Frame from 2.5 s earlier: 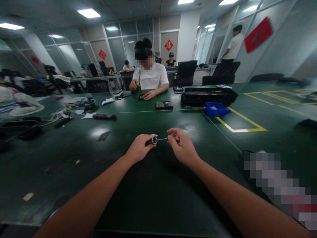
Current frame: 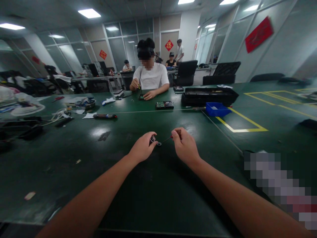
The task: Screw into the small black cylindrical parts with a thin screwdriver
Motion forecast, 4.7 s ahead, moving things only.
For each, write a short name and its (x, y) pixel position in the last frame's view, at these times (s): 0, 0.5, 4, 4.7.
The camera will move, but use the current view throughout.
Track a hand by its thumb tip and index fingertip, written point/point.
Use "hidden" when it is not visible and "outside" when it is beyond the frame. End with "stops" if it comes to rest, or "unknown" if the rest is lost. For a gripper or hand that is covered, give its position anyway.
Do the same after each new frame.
left hand: (157, 141)/(157, 135) (160, 146)/(159, 144) unknown

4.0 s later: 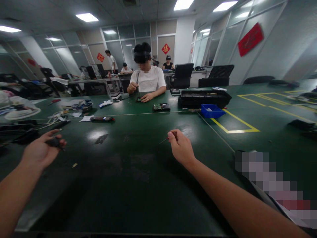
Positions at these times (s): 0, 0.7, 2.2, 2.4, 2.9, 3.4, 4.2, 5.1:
black cylindrical part: hidden (141, 137) (153, 142) stops
right hand: (169, 133)/(168, 136) (170, 133)/(168, 136) (173, 131)/(171, 133) (172, 131)/(170, 133) (168, 131)/(172, 143) (168, 133)/(165, 138) (176, 127)/(172, 133) (169, 131)/(170, 138)

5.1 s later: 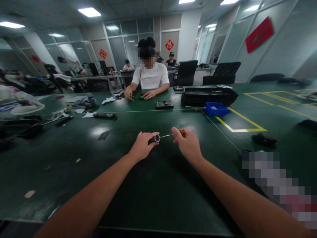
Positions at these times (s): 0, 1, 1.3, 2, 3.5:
thin screwdriver with red handle: (169, 135) (168, 138) (167, 138) (173, 137) (173, 130)
black cylindrical part: (155, 139) (154, 140) (153, 140) (159, 143) (148, 134)
small round metal insert: (158, 138) (156, 139) (156, 140) (165, 149) hidden
left hand: (157, 142)/(160, 133) (157, 143)/(159, 135) (156, 144)/(159, 135) (159, 145)/(164, 138) (152, 133)/(155, 133)
right hand: (173, 128)/(174, 136) (171, 132)/(169, 133) (171, 133)/(169, 133) (180, 126)/(177, 132) (179, 127)/(176, 127)

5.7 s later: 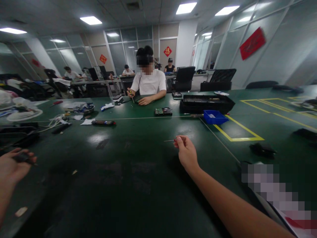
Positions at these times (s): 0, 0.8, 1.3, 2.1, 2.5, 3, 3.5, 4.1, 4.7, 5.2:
thin screwdriver with red handle: (173, 140) (176, 139) (176, 140) (174, 141) (174, 142) (172, 142) (166, 145) (167, 145) (166, 147) (164, 147)
black cylindrical part: (23, 158) (94, 138) (88, 140) (90, 141) (92, 139) (130, 137) (150, 147) stops
left hand: (29, 156)/(25, 149) (94, 136)/(94, 128) (87, 137)/(85, 131) (91, 140)/(90, 131) (93, 137)/(91, 130) (130, 133)/(132, 125) (151, 151)/(153, 143) stops
right hand: (178, 136)/(176, 138) (181, 137)/(179, 138) (181, 138)/(178, 139) (179, 138)/(176, 139) (178, 137)/(175, 140) (176, 139)/(174, 140) (169, 143)/(168, 144) (172, 141)/(170, 142) (169, 141)/(173, 153) (168, 145)/(165, 147)

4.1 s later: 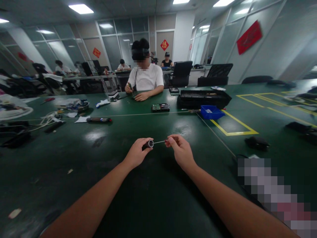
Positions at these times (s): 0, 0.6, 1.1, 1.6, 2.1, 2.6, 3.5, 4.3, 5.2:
small round metal insert: (151, 143) (152, 144) (150, 143) (151, 145) (152, 143) (152, 144) (152, 144) (152, 145) (154, 154)
right hand: (169, 137)/(168, 138) (166, 137)/(171, 149) (165, 141)/(162, 143) (168, 139)/(166, 138) (175, 134)/(172, 138) (169, 135)/(167, 138) (166, 138)/(166, 141) (169, 137)/(168, 138) (176, 134)/(173, 137)

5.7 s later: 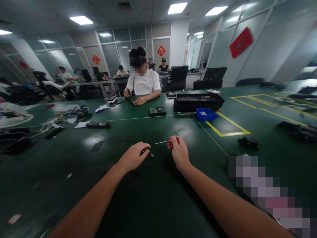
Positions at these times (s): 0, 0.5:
black cylindrical part: (144, 151) (150, 154)
left hand: (149, 150)/(151, 148) (152, 156)/(153, 154)

